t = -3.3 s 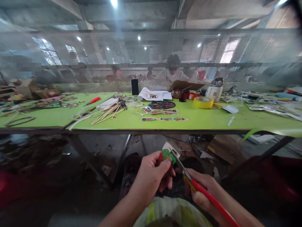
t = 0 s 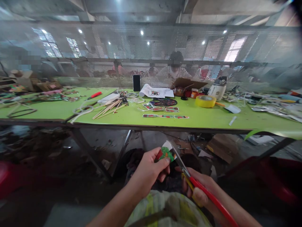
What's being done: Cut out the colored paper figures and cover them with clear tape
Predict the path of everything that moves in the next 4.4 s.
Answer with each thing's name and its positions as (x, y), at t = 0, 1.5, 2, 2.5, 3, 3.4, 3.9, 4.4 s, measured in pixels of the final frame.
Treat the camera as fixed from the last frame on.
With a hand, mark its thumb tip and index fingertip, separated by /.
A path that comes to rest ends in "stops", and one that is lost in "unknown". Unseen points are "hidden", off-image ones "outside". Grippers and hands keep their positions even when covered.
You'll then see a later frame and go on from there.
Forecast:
red and yellow scissors: (192, 180) (190, 185) (190, 185) (191, 184) (190, 178) (187, 175) stops
green and red paper figure: (165, 154) (167, 153) (167, 153) (166, 153) (160, 144) (165, 149) (167, 150) (167, 152)
left hand: (171, 158)/(168, 163) (172, 165)/(170, 166) (172, 165)/(169, 166) (171, 160)/(170, 164) (160, 146)/(164, 153) (169, 154)/(170, 156) (172, 156)/(174, 159) (172, 158)/(174, 162)
right hand: (194, 186)/(175, 171) (191, 196)/(171, 176) (190, 197)/(172, 175) (187, 194)/(175, 175) (187, 186)/(177, 163) (188, 179)/(171, 171) (185, 178)/(176, 179) (185, 180)/(176, 180)

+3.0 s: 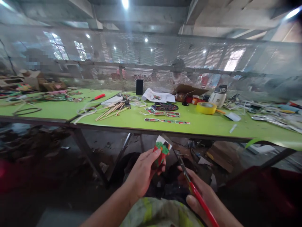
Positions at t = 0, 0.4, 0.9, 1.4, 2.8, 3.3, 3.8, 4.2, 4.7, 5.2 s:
red and yellow scissors: (192, 185) (188, 182) (187, 182) (187, 182) (185, 184) stops
green and red paper figure: (162, 149) (167, 153) (169, 155) (169, 157) (168, 159) (168, 159) (168, 159) (168, 160) stops
left hand: (162, 151)/(166, 157) (171, 159)/(172, 161) (174, 161)/(175, 165) (174, 163)/(175, 167) (174, 165)/(175, 169) (174, 164)/(174, 168) (174, 164)/(174, 165) (175, 165)/(175, 161) (171, 164)/(173, 166) (171, 164)/(173, 167)
right hand: (189, 193)/(178, 169) (190, 186)/(172, 176) (186, 185)/(177, 185) (187, 186)/(177, 186) (186, 187)/(171, 177) (187, 186)/(169, 175) (183, 185)/(169, 176) (183, 184)/(168, 178) (178, 182)/(177, 195) (178, 184)/(174, 192)

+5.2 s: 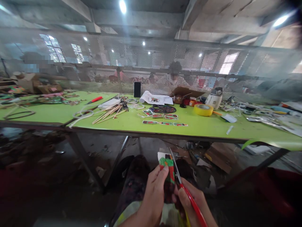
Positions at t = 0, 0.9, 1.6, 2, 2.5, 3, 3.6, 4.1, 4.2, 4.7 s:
red and yellow scissors: (182, 187) (182, 188) (192, 167) (190, 165) (189, 198) stops
green and red paper figure: (167, 165) (165, 166) (175, 179) (171, 172) (169, 168) stops
left hand: (169, 167)/(171, 171) (167, 168)/(169, 175) (178, 188)/(184, 194) (175, 169)/(175, 176) (174, 164)/(174, 171) (173, 165)/(173, 171) stops
right hand: (177, 187)/(173, 196) (174, 187)/(171, 199) (182, 167)/(178, 156) (180, 164)/(178, 156) (188, 199)/(172, 185) (190, 203)/(172, 185) (185, 201)/(172, 184) (185, 202)/(171, 184) unknown

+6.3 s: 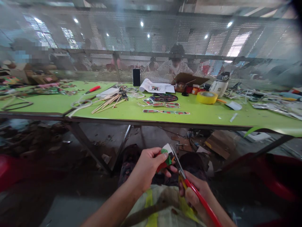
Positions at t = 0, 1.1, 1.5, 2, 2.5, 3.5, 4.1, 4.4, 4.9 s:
red and yellow scissors: (187, 183) (188, 184) (191, 173) (190, 153) (192, 154) hidden hidden (189, 182) (188, 182)
green and red paper figure: (168, 157) (166, 156) (166, 158) (173, 164) (168, 148) (162, 140) (166, 144) stops
left hand: (171, 154)/(172, 159) (171, 152)/(172, 158) (171, 158)/(173, 162) (172, 166)/(172, 158) (174, 154)/(175, 153) (166, 145)/(168, 143) (172, 150)/(174, 149) (173, 151)/(175, 149) (174, 153)/(175, 152)
right hand: (184, 184)/(171, 170) (180, 185)/(173, 175) (182, 173)/(179, 166) (177, 154)/(175, 142) (180, 153)/(182, 141) unknown

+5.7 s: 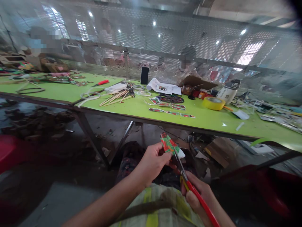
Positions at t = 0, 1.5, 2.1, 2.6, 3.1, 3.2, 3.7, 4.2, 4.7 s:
green and red paper figure: (171, 146) (170, 147) (169, 147) (169, 147) (169, 147) (170, 147) (168, 147) (170, 150) (168, 152)
left hand: (177, 153)/(180, 152) (176, 155)/(177, 154) (178, 155)/(177, 154) (178, 156)/(178, 154) (177, 155)/(177, 154) (176, 155)/(178, 154) (175, 156)/(177, 156) (175, 157)/(178, 156) (174, 156)/(173, 157)
right hand: (184, 191)/(173, 172) (184, 187)/(173, 176) (184, 188)/(173, 178) (185, 186)/(172, 175) stops

